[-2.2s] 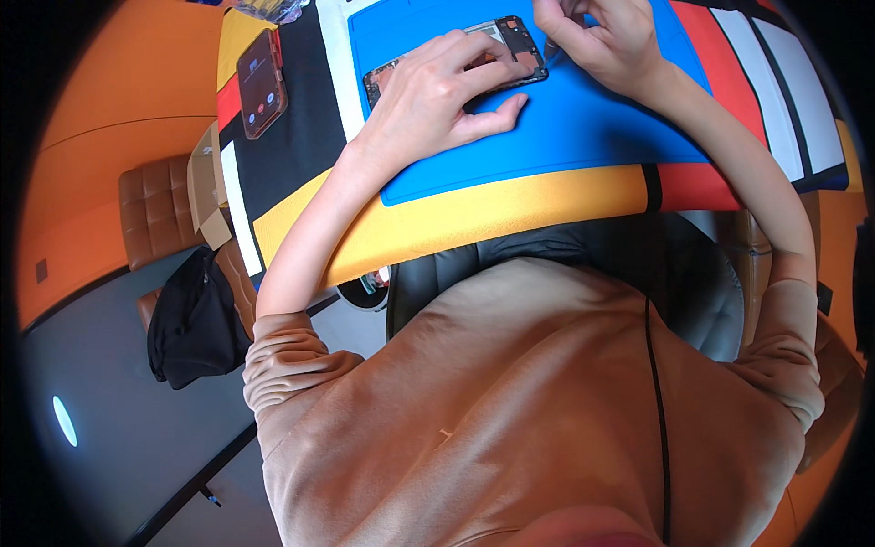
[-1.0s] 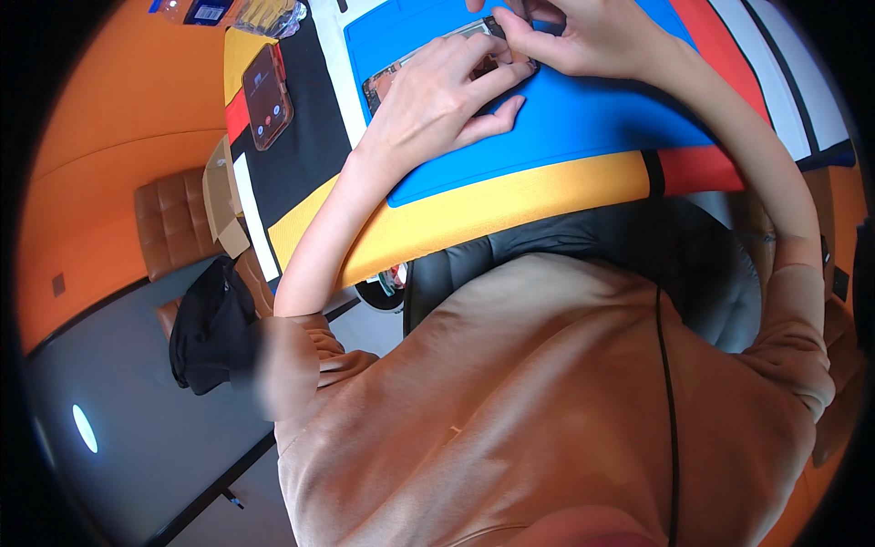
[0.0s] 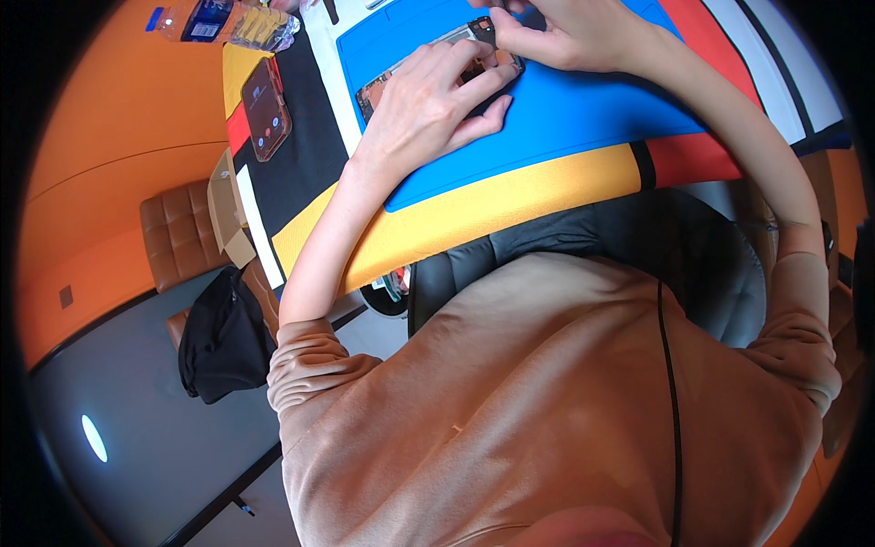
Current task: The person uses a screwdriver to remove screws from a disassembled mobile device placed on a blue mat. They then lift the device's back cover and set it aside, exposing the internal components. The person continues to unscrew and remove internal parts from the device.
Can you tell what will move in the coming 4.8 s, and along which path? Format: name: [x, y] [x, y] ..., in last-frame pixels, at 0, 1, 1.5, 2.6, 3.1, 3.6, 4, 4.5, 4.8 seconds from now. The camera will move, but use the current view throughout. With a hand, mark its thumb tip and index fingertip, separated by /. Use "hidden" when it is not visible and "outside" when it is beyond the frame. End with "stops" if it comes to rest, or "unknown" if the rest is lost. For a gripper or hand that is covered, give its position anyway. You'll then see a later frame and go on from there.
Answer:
metal precision screwdriver: [507, 16] [504, 13] [541, 10] outside outside outside outside outside outside
left hand: [506, 100]/[510, 74] [508, 98]/[507, 76] [512, 97]/[514, 71] [519, 97]/[521, 69] [519, 98]/[518, 74] [439, 29]/[443, 19] [451, 40]/[448, 33] [446, 46]/[442, 41] [445, 47]/[440, 42]
right hand: [492, 30]/[480, 5] [490, 28]/[477, 15] [516, 28]/[519, 1] outside outside outside outside outside outside

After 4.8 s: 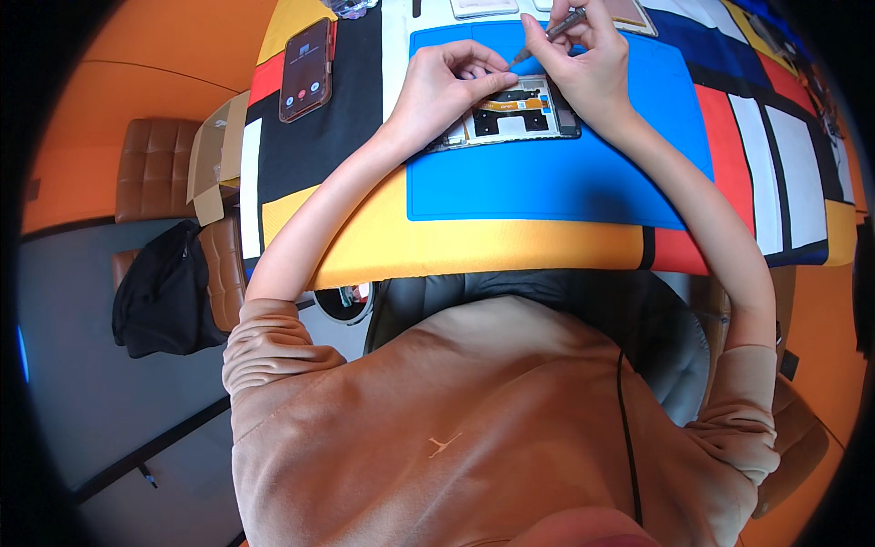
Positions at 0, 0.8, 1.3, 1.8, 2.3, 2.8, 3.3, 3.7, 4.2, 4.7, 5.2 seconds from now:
metal precision screwdriver: [550, 36] [550, 36] [553, 33] [554, 34] [587, 28] [585, 30] [574, 28] [574, 23] [572, 31] [571, 30] [554, 24]
left hand: [510, 83]/[506, 76] [510, 81]/[507, 70] [509, 80]/[507, 74] [513, 82]/[506, 70] [534, 118]/[554, 98] [531, 119]/[562, 97] [532, 115]/[561, 95] [533, 114]/[559, 95] [538, 113]/[562, 93] [534, 115]/[560, 94] [527, 117]/[549, 96]
right hand: [525, 29]/[547, 20] [526, 27]/[546, 14] [532, 20]/[551, 8] [532, 25]/[549, 16] [567, 18]/[578, 8] [565, 22]/[575, 11] [555, 25]/[565, 14] [561, 32]/[562, 12] [555, 21]/[570, 11] [557, 30]/[546, 10] [540, 32]/outside

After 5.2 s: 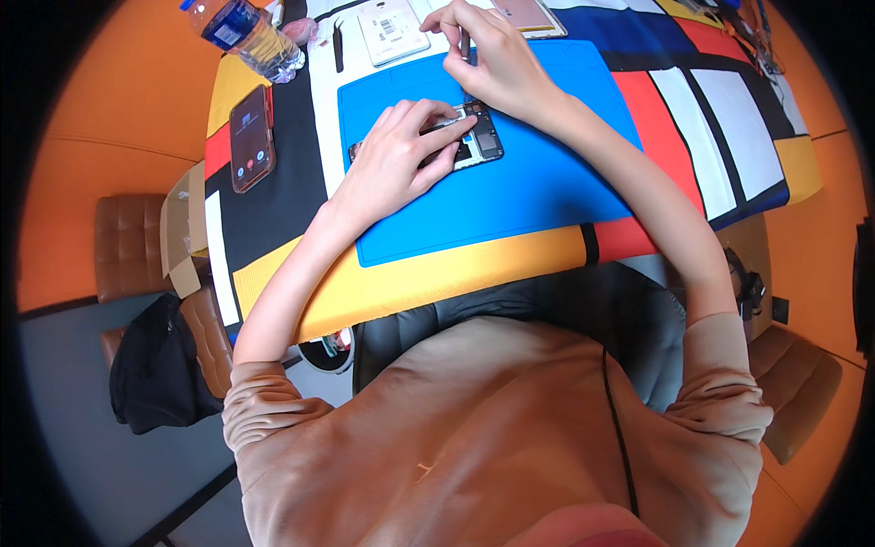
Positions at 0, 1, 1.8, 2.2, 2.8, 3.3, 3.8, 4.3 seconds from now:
metal precision screwdriver: [465, 51] [525, 73] [490, 92] stops
pale battery with yellow edges: [525, 14] hidden hidden outside [452, 106] [457, 124] [442, 139] [443, 141]
left hand: [454, 147]/[471, 122] [450, 141]/[469, 118] [384, 60]/[404, 69] [384, 64]/[406, 58] [389, 60]/[408, 68] [412, 85]/[421, 87] [414, 92]/[419, 90] [417, 109]/[422, 89]
right hand: [450, 63]/[434, 33] [482, 33]/[493, 34] [531, 11]/[521, 1] outside [489, 67]/[478, 62] [479, 116]/[480, 78] [459, 125]/[490, 141] [474, 99]/[486, 91]

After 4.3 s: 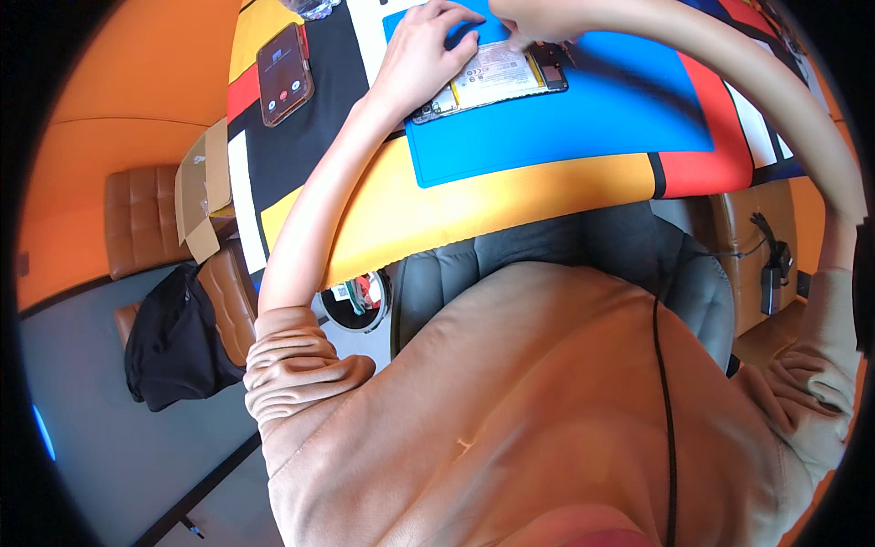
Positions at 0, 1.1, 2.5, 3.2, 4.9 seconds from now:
rose-gold phone back cover: hidden outside [476, 62] [475, 55] [469, 60]
left hand: [467, 42]/[471, 23] outside [422, 14]/outside [480, 22]/[462, 6] outside
right hand: [525, 36]/[536, 30] outside [470, 2]/outside [467, 3]/outside [493, 89]/[474, 28]

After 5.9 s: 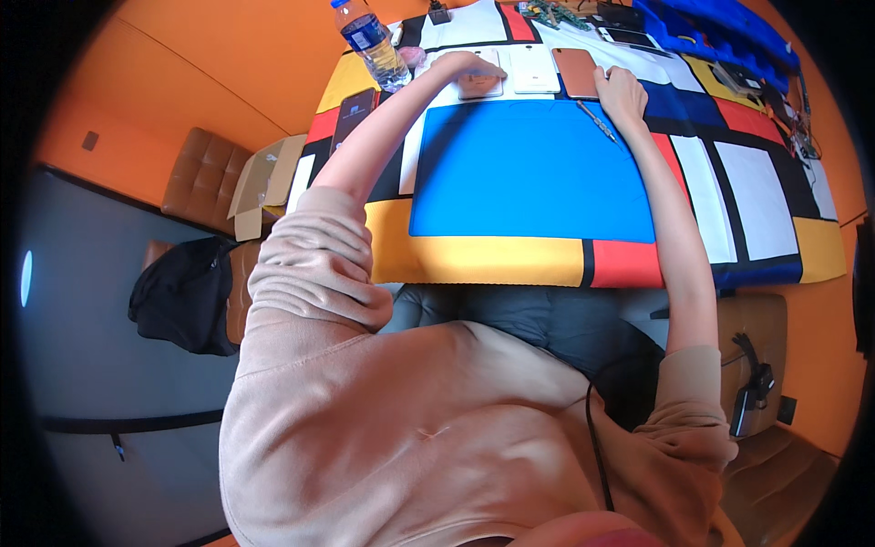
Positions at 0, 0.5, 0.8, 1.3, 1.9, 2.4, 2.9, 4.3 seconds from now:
phone body with black labelled battery: hidden hidden [474, 84] [473, 85] [475, 100] [478, 101] [479, 103] [472, 99]
white phone back cover: [480, 78] [490, 71] [484, 74] [457, 83] [464, 90] [510, 75] [509, 73] [514, 82]
flat gold rectangular card: hidden hidden hidden hidden hidden [532, 89] [526, 130] [541, 109]
left hand: [509, 79]/[476, 77] [503, 68]/[487, 68] [487, 68]/[477, 68] [486, 95]/[486, 81] [495, 103]/[485, 87] [482, 100]/[483, 95] [490, 105]/[490, 95] [449, 87]/[467, 90]
right hand: [595, 69]/[608, 83] [591, 62]/[598, 50] [489, 111]/[521, 77] [500, 108]/[511, 86] [506, 116]/[510, 92] [554, 70]/[543, 83] [531, 88]/[530, 87] [559, 112]/[561, 89]

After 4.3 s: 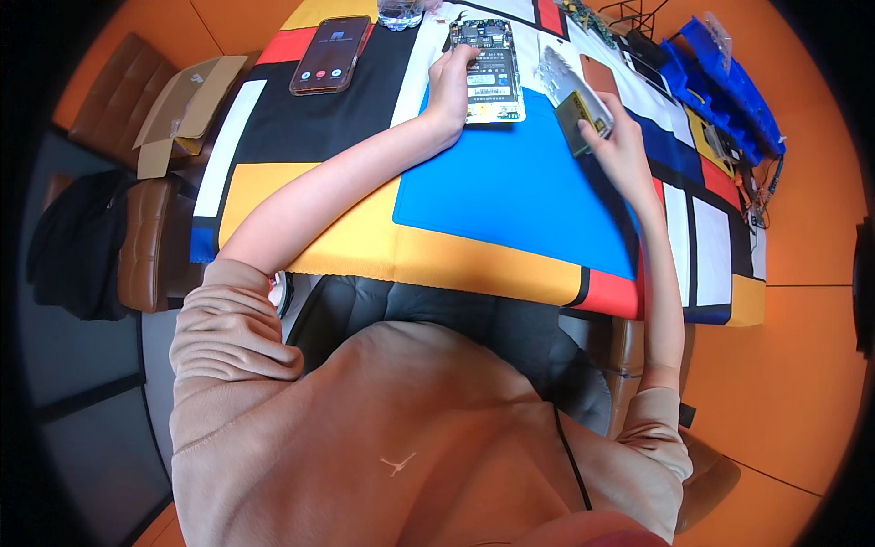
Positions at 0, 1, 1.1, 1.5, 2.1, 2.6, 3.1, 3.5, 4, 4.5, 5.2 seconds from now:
metal precision screwdriver: hidden hidden hidden hidden hidden hidden hidden hidden [599, 134] [613, 90] [584, 118]
phone body with black labelled battery: [487, 71] [485, 75] [483, 74] [481, 74] [481, 73] [481, 74] [490, 80] [499, 90] [526, 146] [520, 159] [523, 200]
white phone back cover: [570, 83] [568, 62] [570, 65] [582, 73] [567, 83] [578, 88] [557, 47] [551, 65] stops
flat gold rectangular card: [580, 120] [567, 107] [568, 106] [563, 89] [561, 94] [572, 95] [537, 50] [482, 14] [482, 14] [482, 14] hidden
left hand: [470, 49]/[484, 59] [467, 50]/[481, 61] [466, 49]/[479, 61] [461, 48]/[476, 59] [460, 49]/[477, 58] [460, 49]/[477, 59] [467, 47]/[492, 59] [476, 48]/[497, 70] [520, 110]/[512, 135] [537, 152]/[536, 105] [536, 175]/[536, 138]
right hand: [578, 122]/[585, 100] [572, 102]/[568, 84] [574, 103]/[569, 85] [577, 100]/[565, 85] [590, 93]/[574, 90] [587, 95]/[578, 95] [545, 43]/[538, 49] [606, 96]/[601, 92] [593, 135]/[605, 136] [595, 88]/[604, 81] [578, 115]/[597, 88]

